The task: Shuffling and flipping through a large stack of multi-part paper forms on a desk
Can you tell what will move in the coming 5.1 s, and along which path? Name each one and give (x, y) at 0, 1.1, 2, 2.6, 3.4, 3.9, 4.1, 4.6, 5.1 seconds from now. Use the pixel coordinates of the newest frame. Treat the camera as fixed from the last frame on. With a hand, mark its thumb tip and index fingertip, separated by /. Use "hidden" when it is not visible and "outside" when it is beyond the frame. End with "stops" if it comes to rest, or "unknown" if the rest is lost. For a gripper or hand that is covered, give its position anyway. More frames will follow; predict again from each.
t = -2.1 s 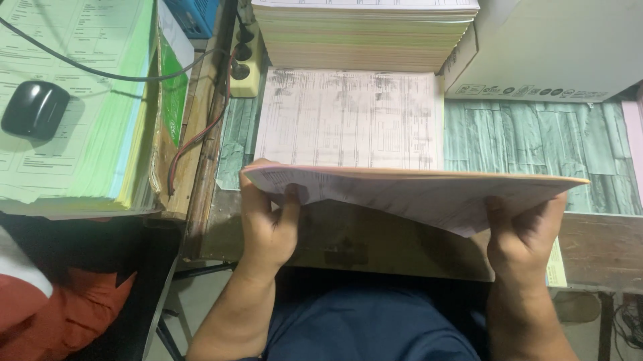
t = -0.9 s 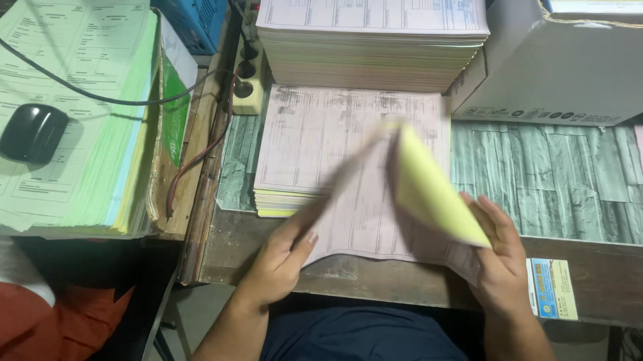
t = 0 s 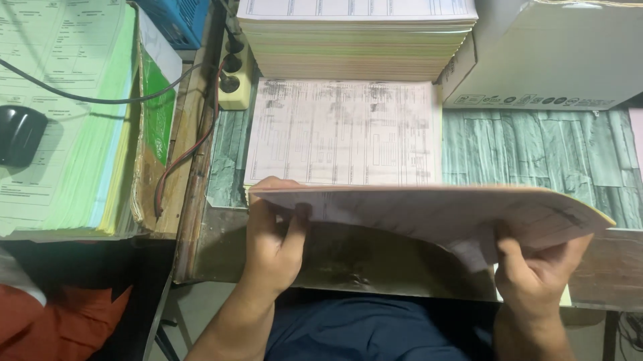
bundle of pink and yellow forms: (422, 213) (362, 166) (455, 156) (497, 175) (410, 215) (418, 209) (416, 197) (422, 215) (405, 90)
left hand: (304, 207)/(295, 187) (317, 185)/(297, 153) (349, 187)/(331, 178) (336, 231)/(327, 211) (307, 231)/(292, 205) (301, 229)/(283, 213) (302, 222)/(296, 204) (307, 220)/(297, 206) (266, 111)/(250, 81)
right hand: (508, 238)/(562, 208) (431, 233)/(435, 197) (487, 206)/(568, 172) (575, 209)/(633, 168) (491, 237)/(519, 216) (492, 237)/(531, 227) (489, 231)/(511, 214) (490, 228)/(504, 218) (504, 122)/(539, 81)

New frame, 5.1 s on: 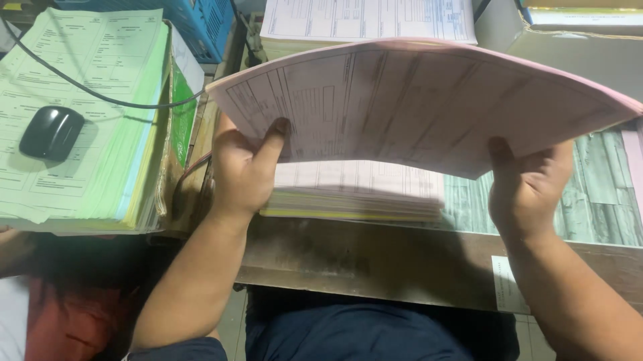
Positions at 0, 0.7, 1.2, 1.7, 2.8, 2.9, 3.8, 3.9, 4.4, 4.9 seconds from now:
bundle of pink and yellow forms: (407, 108) (383, 108) (381, 107) (380, 131) (462, 171) (468, 179) (457, 216) (436, 221) (423, 238) (419, 225)
left hand: (283, 123)/(270, 97) (286, 125)/(283, 119) (293, 126)/(289, 146) (262, 144)/(278, 120) (366, 211)/(358, 217) (366, 214)/(349, 234) (340, 221)/(341, 252) (315, 218)/(291, 258) (320, 255)/(298, 226) (316, 244)/(293, 232)
right hand: (497, 140)/(528, 104) (475, 133)/(483, 126) (460, 132)/(462, 121) (474, 155)/(477, 151) (472, 225)/(478, 206) (473, 230)/(486, 218) (489, 246)/(519, 216) (525, 248)/(546, 237) (498, 269)/(523, 254) (502, 264)/(543, 251)

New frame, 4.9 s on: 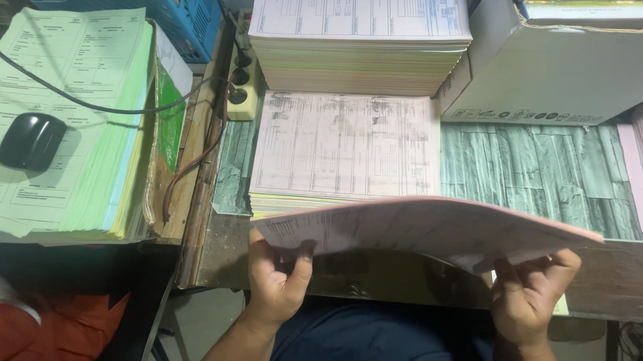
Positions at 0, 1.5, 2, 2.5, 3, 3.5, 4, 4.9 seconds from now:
bundle of pink and yellow forms: (417, 227) (363, 23) (356, 6) outside outside (367, 22) stops
left hand: (312, 249)/(288, 237) (268, 1)/outside outside (301, 30)/outside (296, 37)/(268, 11) (302, 14)/outside (378, 202)/(385, 177) (381, 201)/(384, 184)
right hand: (502, 263)/(543, 250) (462, 13)/outside outside/(455, 1) outside (425, 50)/(445, 18) (412, 87)/(428, 35) (419, 192)/(415, 172) (434, 162)/(442, 146)

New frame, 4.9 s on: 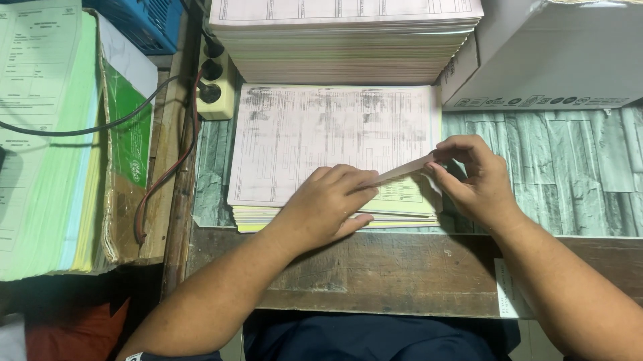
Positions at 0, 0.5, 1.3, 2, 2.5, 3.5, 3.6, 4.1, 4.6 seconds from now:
left hand: (371, 215)/(374, 195) (370, 201)/(368, 198) (367, 202)/(372, 199) (369, 197)/(367, 195) (365, 204)/(358, 202) (364, 204)/(358, 199) (367, 200)/(362, 194) (366, 199)/(375, 193) (358, 190)/(370, 191)
right hand: (430, 166)/(439, 148) (443, 159)/(445, 145) (424, 173)/(431, 165) (438, 157)/(435, 155) (439, 163)/(428, 162) (428, 175)/(423, 170) (424, 173)/(422, 169) (421, 162)/(421, 157) (417, 196)/(421, 189)

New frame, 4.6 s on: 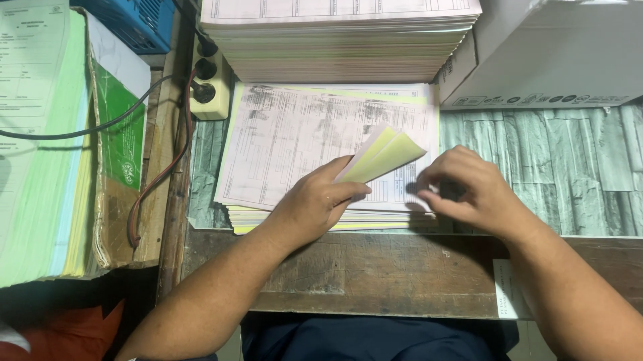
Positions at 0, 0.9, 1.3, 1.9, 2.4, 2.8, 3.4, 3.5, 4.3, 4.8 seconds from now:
left hand: (355, 192)/(367, 193) (364, 199)/(362, 194) (362, 202)/(357, 199) (361, 205)/(354, 199) (368, 199)/(373, 191) (359, 191)/(368, 178) (350, 193)/(365, 181) (361, 201)/(369, 183) (358, 200)/(356, 202) (353, 185)/(360, 173)
right hand: (415, 197)/(418, 189) (446, 172)/(443, 164) (439, 180)/(427, 176) (428, 177)/(421, 178) (426, 165)/(418, 164) (429, 189)/(411, 176) (419, 213)/(414, 198) (422, 203)/(417, 191) (442, 167)/(440, 161) (423, 188)/(411, 180)

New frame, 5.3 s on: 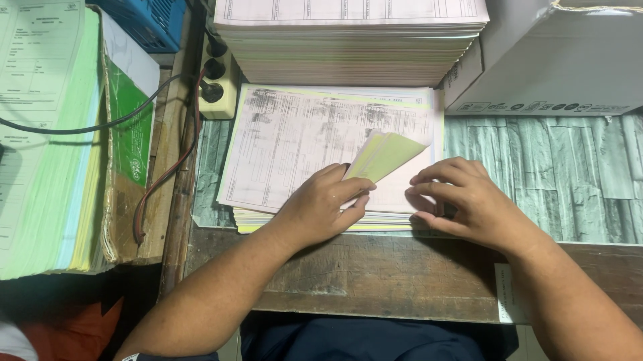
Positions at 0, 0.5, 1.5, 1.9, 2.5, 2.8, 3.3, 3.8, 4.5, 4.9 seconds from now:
left hand: (363, 198)/(370, 191) (367, 206)/(374, 187) (356, 190)/(370, 184) (372, 211)/(372, 193) (356, 189)/(371, 170) (357, 193)/(372, 188) (373, 215)/(378, 191) (372, 198)/(374, 192) (372, 208)/(359, 200) (369, 196)/(353, 195)
right hand: (417, 215)/(409, 194) (430, 208)/(420, 193) (429, 197)/(422, 184) (430, 185)/(423, 181) (415, 221)/(408, 196) (423, 217)/(413, 199) (424, 214)/(413, 198) (447, 188)/(442, 169) (443, 185)/(442, 170) (431, 197)/(424, 193)

